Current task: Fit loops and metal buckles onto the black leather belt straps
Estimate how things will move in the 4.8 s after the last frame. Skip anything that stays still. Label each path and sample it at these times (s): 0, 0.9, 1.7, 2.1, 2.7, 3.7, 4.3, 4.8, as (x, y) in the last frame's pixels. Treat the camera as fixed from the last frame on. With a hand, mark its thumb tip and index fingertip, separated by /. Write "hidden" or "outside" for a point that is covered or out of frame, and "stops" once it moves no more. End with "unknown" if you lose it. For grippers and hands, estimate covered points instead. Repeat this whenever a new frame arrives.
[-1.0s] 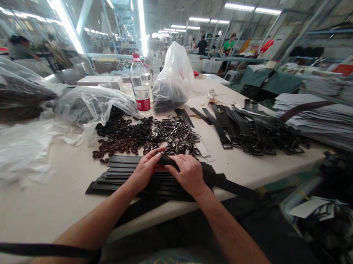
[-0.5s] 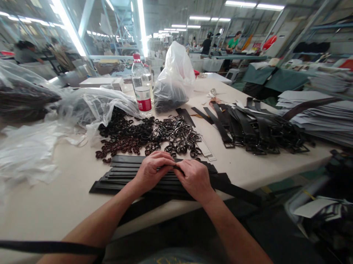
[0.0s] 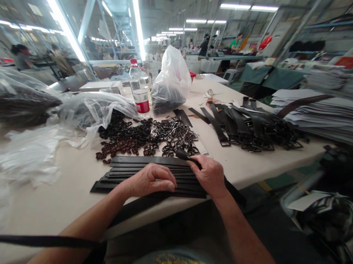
black leather belt strap: (194, 162) (188, 160) (187, 161) (184, 160) (175, 175) (180, 169) stops
small belt keeper loop: hidden hidden hidden (167, 154) (163, 169) (168, 160) (172, 165) (174, 166)
left hand: (174, 184)/(173, 192) (159, 151)/(163, 153) (169, 148)/(167, 151) (168, 153)/(163, 156) (163, 163)/(166, 166) (168, 157)/(168, 161) (174, 168)/(173, 165) (175, 168)/(172, 165)
right hand: (189, 160)/(190, 161) (184, 160)/(186, 160) (184, 161)/(186, 161) (182, 159)/(183, 160) (172, 178)/(174, 177) (176, 171)/(178, 170) (176, 170)/(178, 169) (175, 173)/(177, 165)

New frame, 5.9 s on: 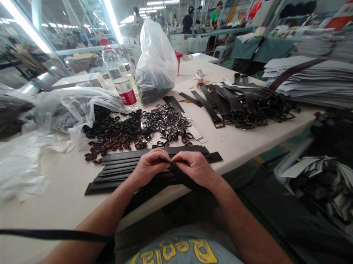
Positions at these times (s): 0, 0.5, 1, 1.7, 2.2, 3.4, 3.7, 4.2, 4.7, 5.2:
black leather belt strap: (182, 175) (182, 176) (177, 173) (172, 165) stops
small belt keeper loop: (171, 162) (171, 163) (166, 157) (168, 163) (168, 156) (170, 159) (170, 159) (169, 157) (168, 157) (166, 156)
left hand: (171, 165)/(170, 164) (170, 165)/(171, 165) (164, 156)/(161, 155) (169, 164)/(166, 160) (168, 158)/(165, 157) (170, 161)/(167, 160) (171, 161)/(167, 160) (167, 158)/(163, 161) (165, 155)/(161, 163) (164, 154)/(160, 163)
right hand: (175, 163)/(170, 165) (177, 165)/(172, 167) (171, 162)/(169, 167) (170, 170)/(173, 178) (171, 167)/(174, 174) (166, 166)/(166, 159) (166, 165)/(166, 159) (168, 162)/(167, 157) (169, 162)/(169, 165) (168, 164)/(171, 170)

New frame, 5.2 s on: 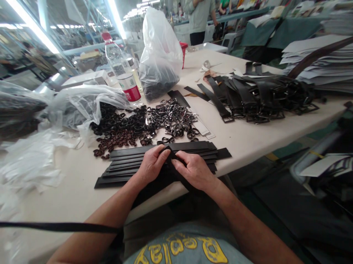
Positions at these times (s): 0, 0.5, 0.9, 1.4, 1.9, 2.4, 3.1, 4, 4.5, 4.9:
left hand: (169, 150)/(165, 159) (162, 145)/(161, 152) (165, 145)/(162, 151) (170, 150)/(167, 150) (169, 150)/(166, 151) (169, 149)/(166, 151) (170, 148)/(166, 153) (169, 152)/(167, 156) stops
right hand: (174, 160)/(176, 166) (171, 164)/(169, 158) (176, 163)/(174, 165) (177, 160)/(173, 161) (177, 160)/(173, 161) (178, 158)/(175, 161) (179, 156)/(179, 159) stops

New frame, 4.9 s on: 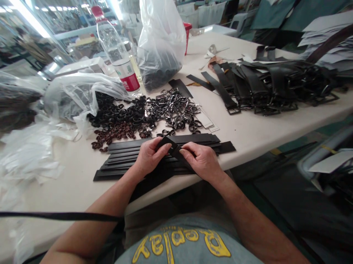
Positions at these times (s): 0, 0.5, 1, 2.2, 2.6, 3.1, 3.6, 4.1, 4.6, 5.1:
right hand: (181, 150)/(181, 153) (181, 150)/(182, 152) (181, 150)/(181, 152) (171, 153)/(174, 141) (173, 154)/(177, 146) (174, 153)/(176, 154) (177, 155)/(177, 155) (180, 156)/(181, 150) stops

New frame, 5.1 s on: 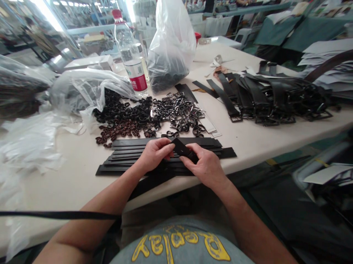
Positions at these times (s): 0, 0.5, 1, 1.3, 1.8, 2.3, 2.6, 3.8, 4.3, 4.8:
black leather belt strap: (188, 153) (185, 152) (188, 151) (188, 152) (194, 148) (194, 148) stops
small belt keeper loop: (186, 152) (184, 150) (187, 150) (187, 151) hidden hidden hidden hidden (198, 150) (197, 150)
left hand: (177, 146)/(173, 151) (175, 143)/(172, 151) (175, 144)/(173, 152) (176, 145)/(173, 153) (177, 148)/(176, 150) (179, 150)/(178, 152) (177, 149)/(178, 150) (179, 153)/(179, 153) stops
right hand: (182, 156)/(183, 150) (181, 153)/(183, 142) (184, 154)/(185, 140) (185, 153)/(184, 142) (191, 149)/(188, 145) (191, 148)/(189, 145) (191, 148)/(189, 145) (192, 149)/(190, 144) (191, 150)/(191, 143) (191, 152)/(190, 143)

